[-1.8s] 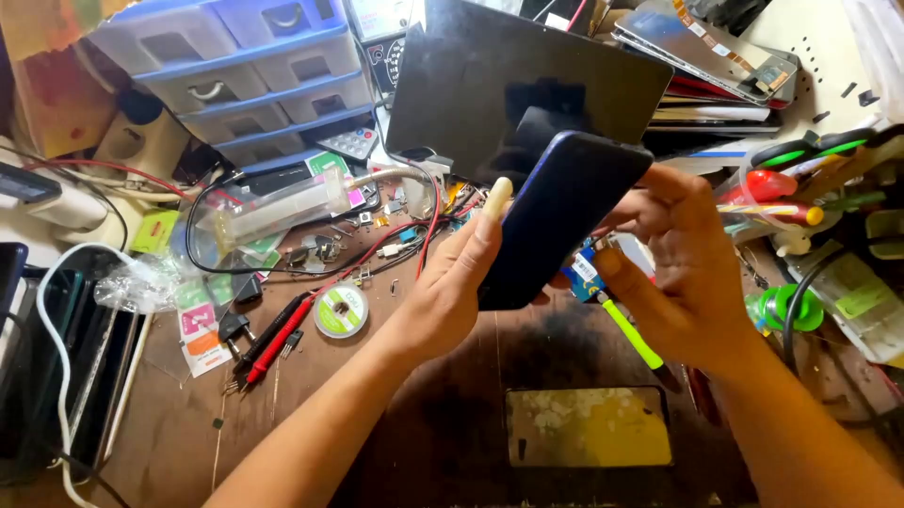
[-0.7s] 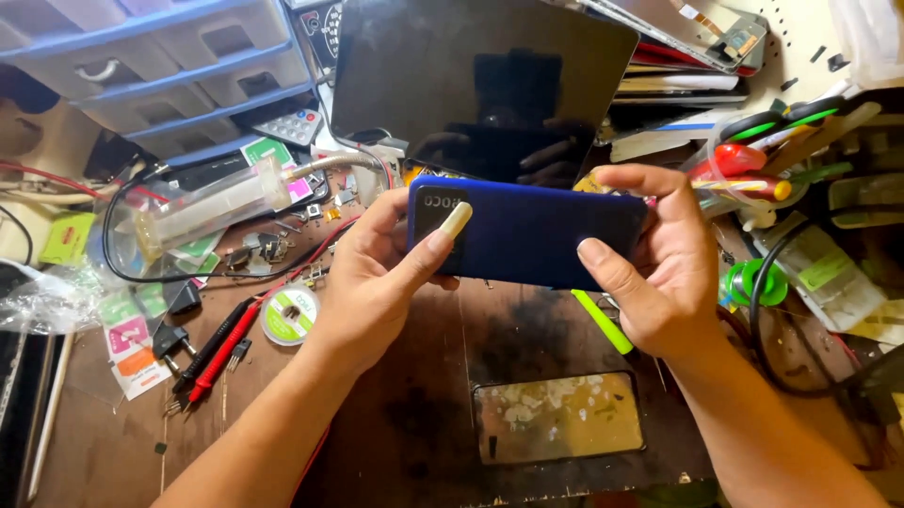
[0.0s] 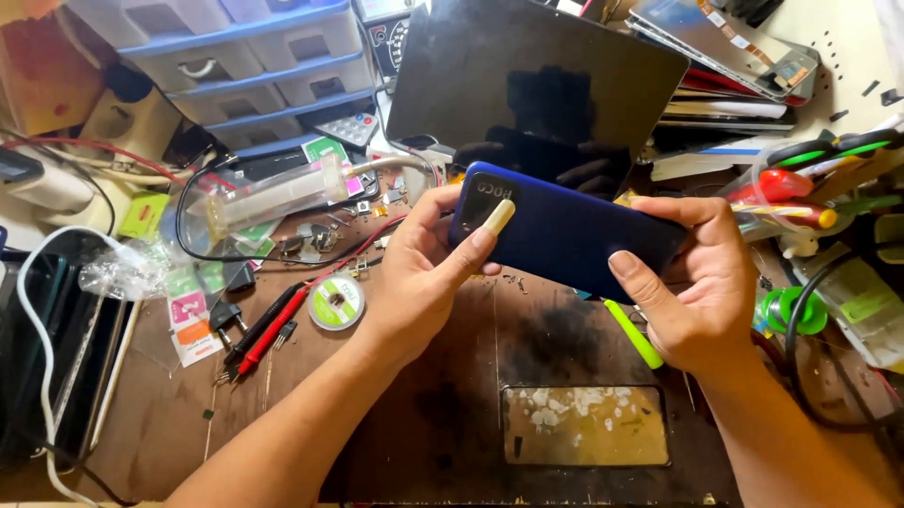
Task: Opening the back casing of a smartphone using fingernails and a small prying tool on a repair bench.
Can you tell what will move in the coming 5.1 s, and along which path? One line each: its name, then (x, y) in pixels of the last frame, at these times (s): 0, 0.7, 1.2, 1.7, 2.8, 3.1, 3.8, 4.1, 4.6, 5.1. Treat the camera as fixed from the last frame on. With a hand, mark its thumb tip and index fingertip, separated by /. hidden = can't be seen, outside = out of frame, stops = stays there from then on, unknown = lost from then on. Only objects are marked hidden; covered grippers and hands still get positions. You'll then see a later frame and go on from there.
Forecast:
blue POCO smartphone: (568, 233) (566, 226) (558, 233) (536, 252) (527, 248) (530, 253) (545, 260) (567, 254) (576, 261) (501, 238)
left hand: (490, 232)/(488, 198) (510, 266)/(477, 172) (498, 250)/(478, 172) (430, 217)/(469, 157) (433, 227)/(456, 166) (427, 226)/(459, 166) (410, 224)/(488, 196) (398, 210)/(502, 192) (538, 288)/(540, 217) (517, 250)/(506, 191)
right hand: (617, 259)/(645, 209) (613, 259)/(648, 210) (596, 266)/(621, 226) (596, 296)/(595, 285) (582, 326)/(611, 231) (578, 338)/(625, 233) (633, 320)/(621, 239) (668, 276)/(642, 220) (636, 242)/(641, 191) (691, 262)/(678, 242)

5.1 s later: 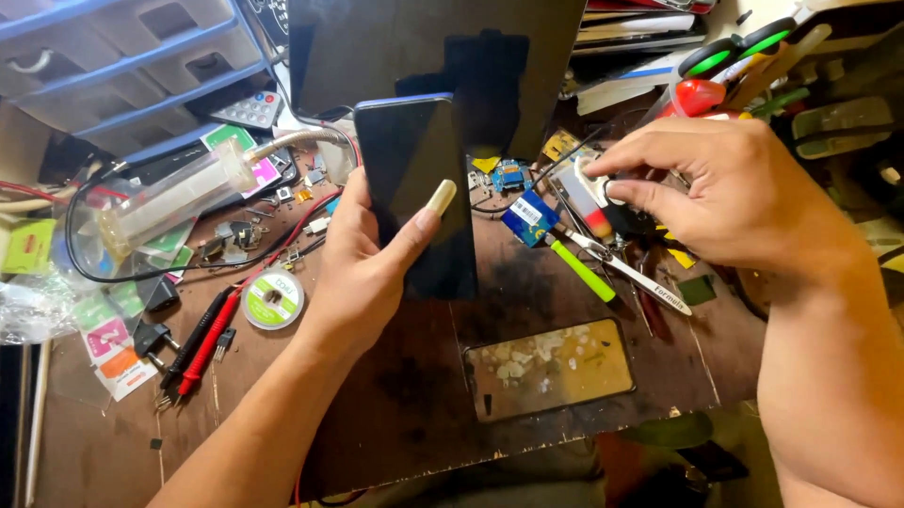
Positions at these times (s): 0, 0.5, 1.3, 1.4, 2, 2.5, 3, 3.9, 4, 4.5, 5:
blue POCO smartphone: (415, 196) (407, 192) (429, 206) (437, 208) (430, 193) (427, 191) (411, 190) (408, 191) (408, 191) (403, 188) (403, 202)
SIM ejector pin on a key ring: (605, 192) (605, 185) (606, 174) (597, 163) (500, 211) (496, 214) (500, 215) hidden hidden hidden (487, 213)
left hand: (431, 205)/(412, 146) (424, 199)/(404, 146) (449, 221)/(412, 160) (454, 222)/(384, 131) (480, 248)/(467, 205) (477, 245)/(459, 232) (449, 221)/(439, 237) (455, 226)/(440, 243) (454, 226)/(441, 243) (455, 225)/(442, 243) (396, 190)/(351, 139)
right hand: (611, 186)/(594, 169) (597, 273)/(596, 244) (605, 157)/(629, 147) (598, 141)/(616, 120) (518, 195)/(527, 160) (524, 190)/(533, 161) (529, 181)/(508, 164) (466, 247)/(461, 233) (470, 240)/(470, 233) (472, 228)/(471, 230) (498, 206)/(504, 215)

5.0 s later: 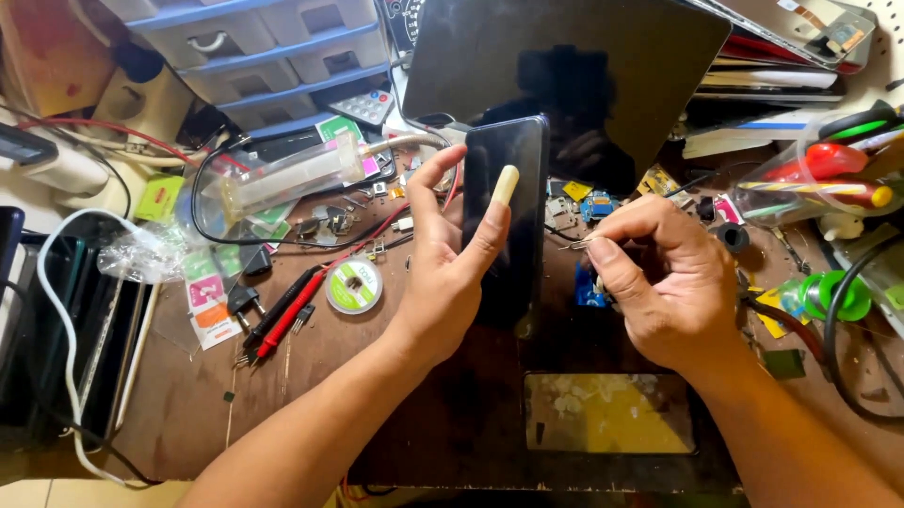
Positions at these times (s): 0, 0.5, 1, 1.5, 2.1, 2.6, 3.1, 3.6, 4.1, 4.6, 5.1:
blue POCO smartphone: (504, 219) (530, 259) (535, 271) (543, 228) (526, 223) (503, 218) (503, 217) (493, 201) (489, 198) (492, 193) (509, 193)
SIM ejector pin on a key ring: (583, 244) (601, 240) (626, 224) (640, 215) (626, 220) (558, 285) (560, 284) (563, 266) (565, 262) (676, 201) hidden
left hand: (502, 207)/(465, 151) (531, 232)/(520, 192) (533, 242)/(544, 210) (548, 259)/(515, 176) (534, 218)/(521, 180) (503, 201)/(512, 187) (508, 204)/(507, 176) (510, 208)/(479, 163) (503, 205)/(472, 166) (502, 201)/(475, 162) (519, 217)/(487, 161)
right hand: (597, 240)/(601, 249) (617, 242)/(621, 249) (642, 227)/(645, 232) (656, 210)/(656, 218) (639, 216)/(643, 227) (572, 289)/(577, 284) (573, 284)/(578, 282) (578, 267)/(569, 268) (583, 262)/(576, 267) (694, 192)/(700, 198) (681, 219)/(692, 203)

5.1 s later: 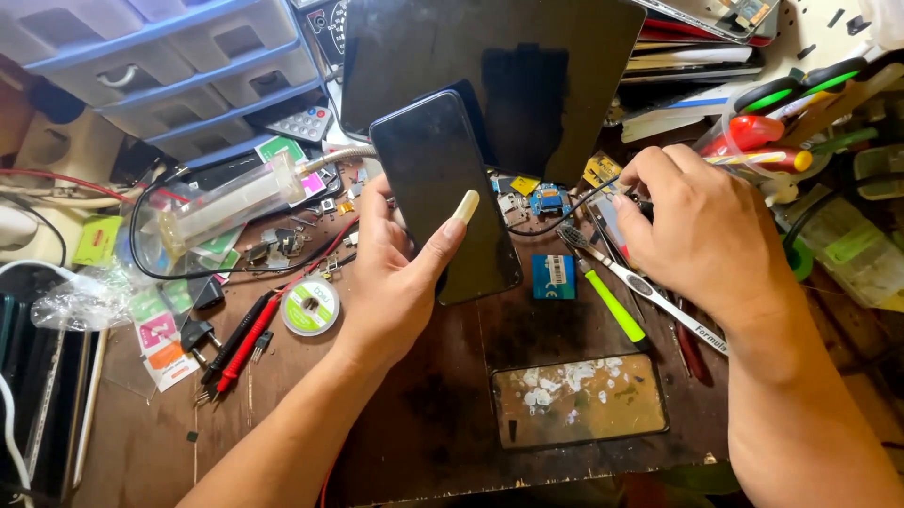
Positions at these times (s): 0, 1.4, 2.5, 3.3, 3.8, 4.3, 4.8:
blue POCO smartphone: (446, 198) (467, 198) (427, 173) (458, 232) stops
small SIM card tray: hidden (536, 239) (524, 256) hidden hidden hidden hidden
left hand: (457, 221)/(423, 168) (486, 242)/(439, 183) (434, 202)/(404, 151) (451, 204)/(454, 173) (450, 216)/(430, 165) (454, 218)/(424, 157) (455, 221)/(424, 158)
right hand: (625, 203)/(633, 186) (548, 249)/(535, 234) (542, 253)/(532, 245) (500, 322)/(463, 269) (502, 320)/(471, 283) (505, 325)/(485, 281) (502, 331)/(480, 280)

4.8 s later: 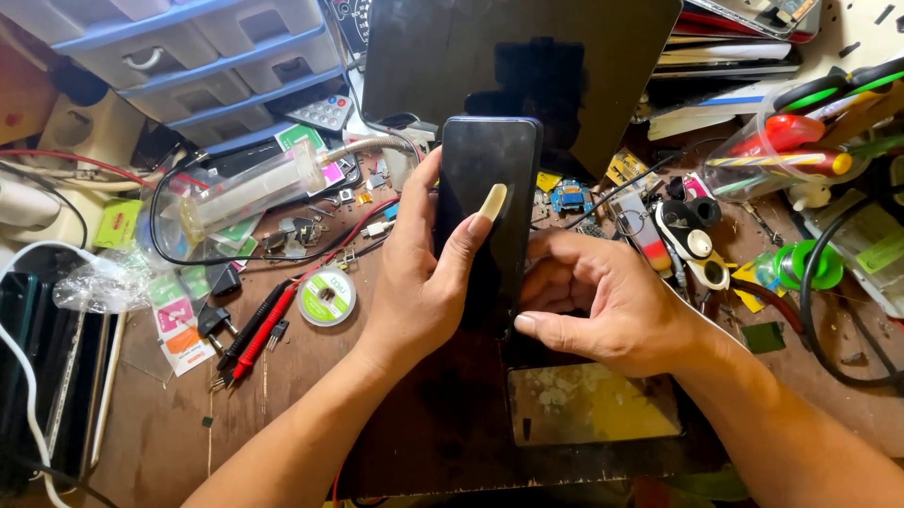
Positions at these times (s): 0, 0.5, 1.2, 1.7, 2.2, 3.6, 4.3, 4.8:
left hand: (478, 214)/(448, 149) (480, 223)/(442, 153) (487, 230)/(451, 154) (461, 194)/(468, 149) (474, 205)/(471, 163) (476, 209)/(465, 158) (480, 217)/(459, 159) (475, 219)/(452, 159)
right hand: (521, 328)/(500, 276) (522, 318)/(507, 281) (522, 296)/(505, 285) (527, 305)/(504, 248) (515, 307)/(500, 266) (515, 306)/(498, 269) (518, 319)/(509, 273) (514, 320)/(504, 274)

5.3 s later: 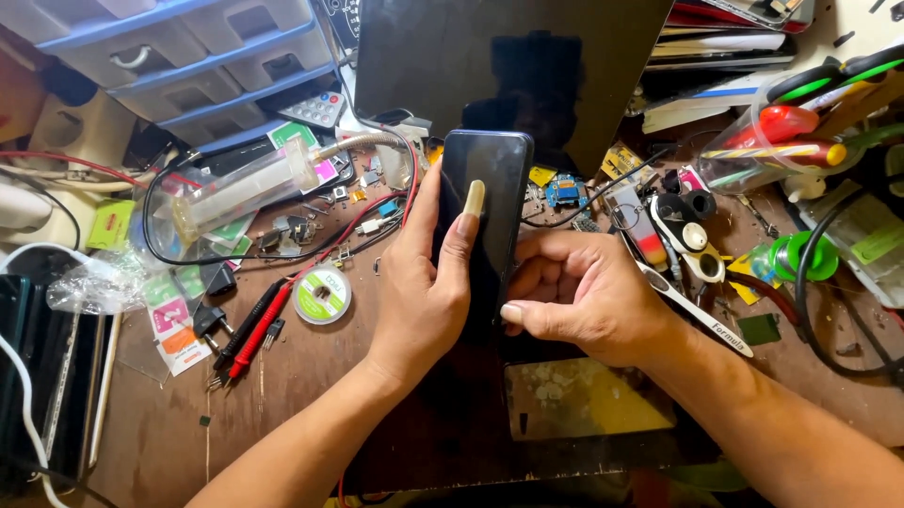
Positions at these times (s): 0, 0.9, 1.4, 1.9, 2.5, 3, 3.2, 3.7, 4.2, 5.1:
blue POCO smartphone: (477, 234) (480, 235) (480, 231) (508, 243) (508, 246) (512, 246) (514, 245) (508, 238) (483, 225) (505, 249)
left hand: (465, 216)/(444, 156) (468, 220)/(444, 156) (469, 219)/(444, 145) (502, 243)/(503, 165) (501, 249)/(498, 170) (505, 246)/(491, 168) (504, 241)/(491, 164) (497, 233)/(470, 154) (469, 218)/(437, 141) (511, 261)/(497, 170)
right hand: (506, 317)/(494, 276) (504, 309)/(488, 278) (510, 306)/(482, 263) (602, 232)/(568, 192) (598, 229)/(568, 193) (592, 227)/(570, 185) (589, 221)/(569, 175) (559, 241)/(552, 159) (504, 292)/(502, 187) (565, 236)/(551, 159)

